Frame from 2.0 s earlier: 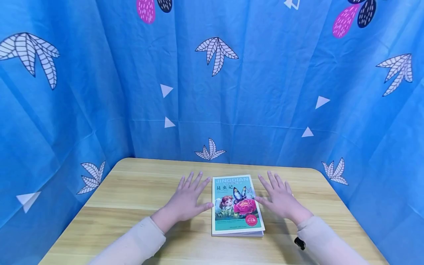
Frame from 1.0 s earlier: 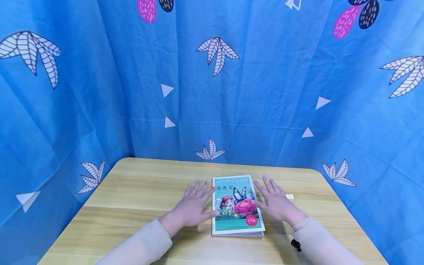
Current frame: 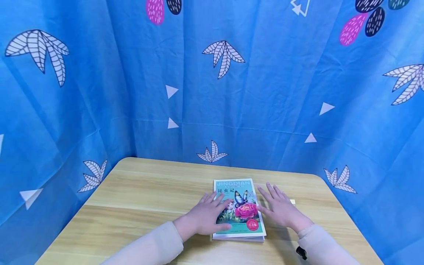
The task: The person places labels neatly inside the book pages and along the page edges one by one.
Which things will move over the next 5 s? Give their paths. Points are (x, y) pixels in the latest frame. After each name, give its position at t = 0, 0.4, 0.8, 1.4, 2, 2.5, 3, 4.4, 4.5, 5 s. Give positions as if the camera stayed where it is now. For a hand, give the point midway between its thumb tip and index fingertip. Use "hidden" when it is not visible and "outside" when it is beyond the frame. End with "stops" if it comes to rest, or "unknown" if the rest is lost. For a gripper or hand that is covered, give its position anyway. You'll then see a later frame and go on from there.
left hand: (229, 213) (232, 219) (236, 223) (240, 228) (245, 230) (246, 232) (245, 235) (241, 236) (242, 235) (243, 230)

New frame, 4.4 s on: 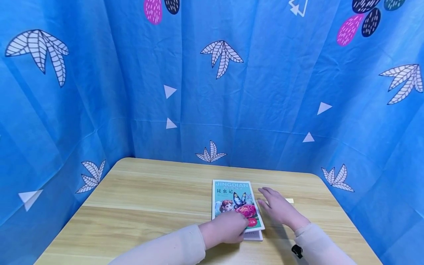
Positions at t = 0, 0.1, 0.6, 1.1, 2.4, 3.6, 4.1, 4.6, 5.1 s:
left hand: (240, 235) (240, 234) (242, 229) (242, 225) (242, 223) (239, 215) (224, 205) (211, 198) (203, 194)
right hand: (257, 195) (256, 195) (254, 195) (254, 194) (252, 192) (242, 183) (237, 182) (231, 182) (223, 182)

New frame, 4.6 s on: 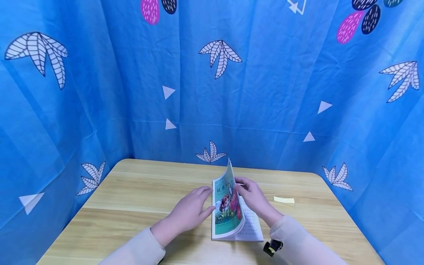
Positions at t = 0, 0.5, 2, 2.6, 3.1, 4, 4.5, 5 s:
children's book with teal cover: (232, 207) (229, 208) (225, 209) (222, 210) stops
left hand: (211, 198) (203, 194) (185, 191) (180, 190) (178, 191) (182, 193) (187, 198) (193, 205)
right hand: (231, 182) (222, 183) (208, 191) (203, 194) (201, 196) (201, 193) stops

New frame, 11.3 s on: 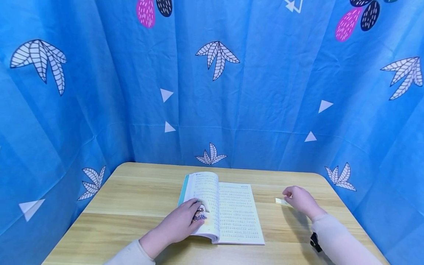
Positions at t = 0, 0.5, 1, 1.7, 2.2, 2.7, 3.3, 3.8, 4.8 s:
pale yellow sticky label: (282, 202) (282, 202) (279, 200) (279, 200) (278, 200) (278, 200) (277, 200) (277, 200) (268, 192)
right hand: (282, 198) (282, 201) (281, 202) (281, 202) (280, 201) (280, 202) (280, 201) (279, 200) (269, 192)

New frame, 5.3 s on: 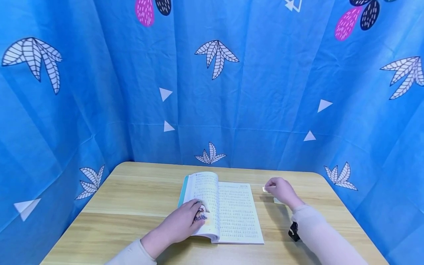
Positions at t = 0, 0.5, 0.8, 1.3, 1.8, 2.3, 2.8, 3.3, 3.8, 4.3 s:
pale yellow sticky label: (266, 189) (261, 188) (258, 187) (255, 187) (252, 188) stops
right hand: (264, 190) (259, 188) (256, 187) (252, 188) (250, 188) stops

